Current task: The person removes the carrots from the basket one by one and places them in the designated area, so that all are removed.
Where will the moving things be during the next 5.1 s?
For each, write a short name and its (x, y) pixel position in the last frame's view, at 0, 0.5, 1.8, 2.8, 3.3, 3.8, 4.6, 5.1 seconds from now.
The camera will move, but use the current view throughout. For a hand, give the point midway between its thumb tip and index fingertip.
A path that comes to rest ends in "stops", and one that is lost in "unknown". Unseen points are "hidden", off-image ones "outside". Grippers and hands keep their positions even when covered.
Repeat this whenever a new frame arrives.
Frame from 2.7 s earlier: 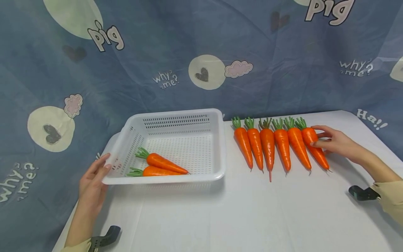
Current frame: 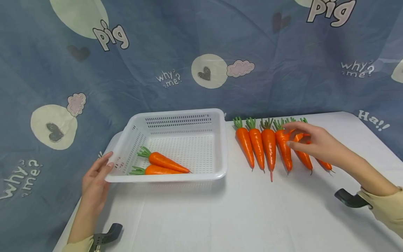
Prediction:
right hand: (277, 137) (257, 142) (212, 156) (168, 171) (159, 161) (154, 155) (157, 156) (157, 143)

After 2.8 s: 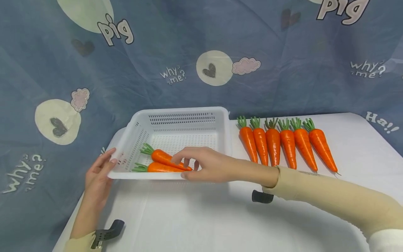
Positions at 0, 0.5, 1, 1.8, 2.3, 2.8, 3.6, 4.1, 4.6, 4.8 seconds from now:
right hand: (172, 169) (162, 159) (157, 153) (160, 153) (160, 141) (153, 143) (156, 153) (154, 157) (154, 154) (153, 150)

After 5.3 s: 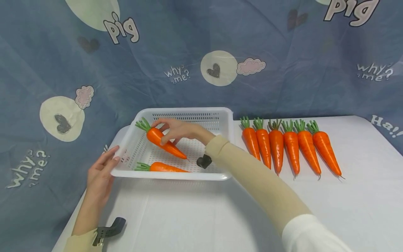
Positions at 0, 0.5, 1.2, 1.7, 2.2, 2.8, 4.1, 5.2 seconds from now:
orange carrot with green top: (164, 143) (158, 133) (161, 123) (167, 122) (178, 123) (195, 125) (236, 133) (280, 137)
right hand: (151, 136) (147, 124) (150, 113) (155, 110) (166, 111) (183, 111) (228, 118) (273, 123)

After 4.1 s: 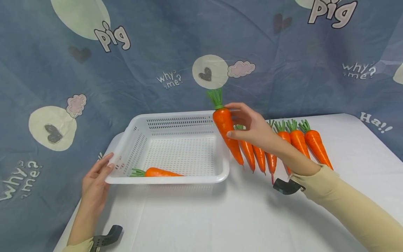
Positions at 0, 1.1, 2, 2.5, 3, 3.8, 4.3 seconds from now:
orange carrot with green top: (227, 134) (274, 136) (321, 142) (333, 139) (340, 139) (341, 143) (337, 147)
right hand: (220, 120) (264, 123) (302, 126) (316, 125) (322, 124) (327, 130) (323, 136)

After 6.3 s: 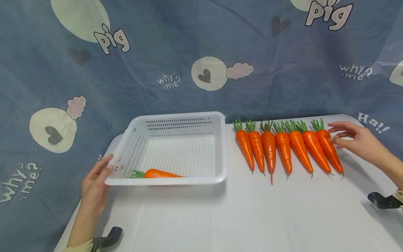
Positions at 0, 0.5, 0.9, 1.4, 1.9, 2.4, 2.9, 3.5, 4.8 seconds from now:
right hand: (320, 132) (307, 132) (290, 134) (268, 138) (247, 143) (226, 146) (203, 152) (178, 148) (151, 163)

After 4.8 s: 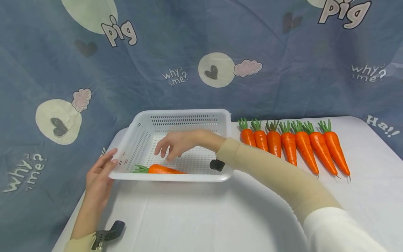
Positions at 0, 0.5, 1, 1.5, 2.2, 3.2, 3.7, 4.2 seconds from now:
orange carrot with green top: (166, 170) (166, 170) (167, 170) (167, 164) (158, 137) (177, 131) (192, 129) (207, 129)
right hand: (156, 159) (153, 168) (153, 169) (150, 160) (145, 128) (164, 119) (182, 115) (197, 115)

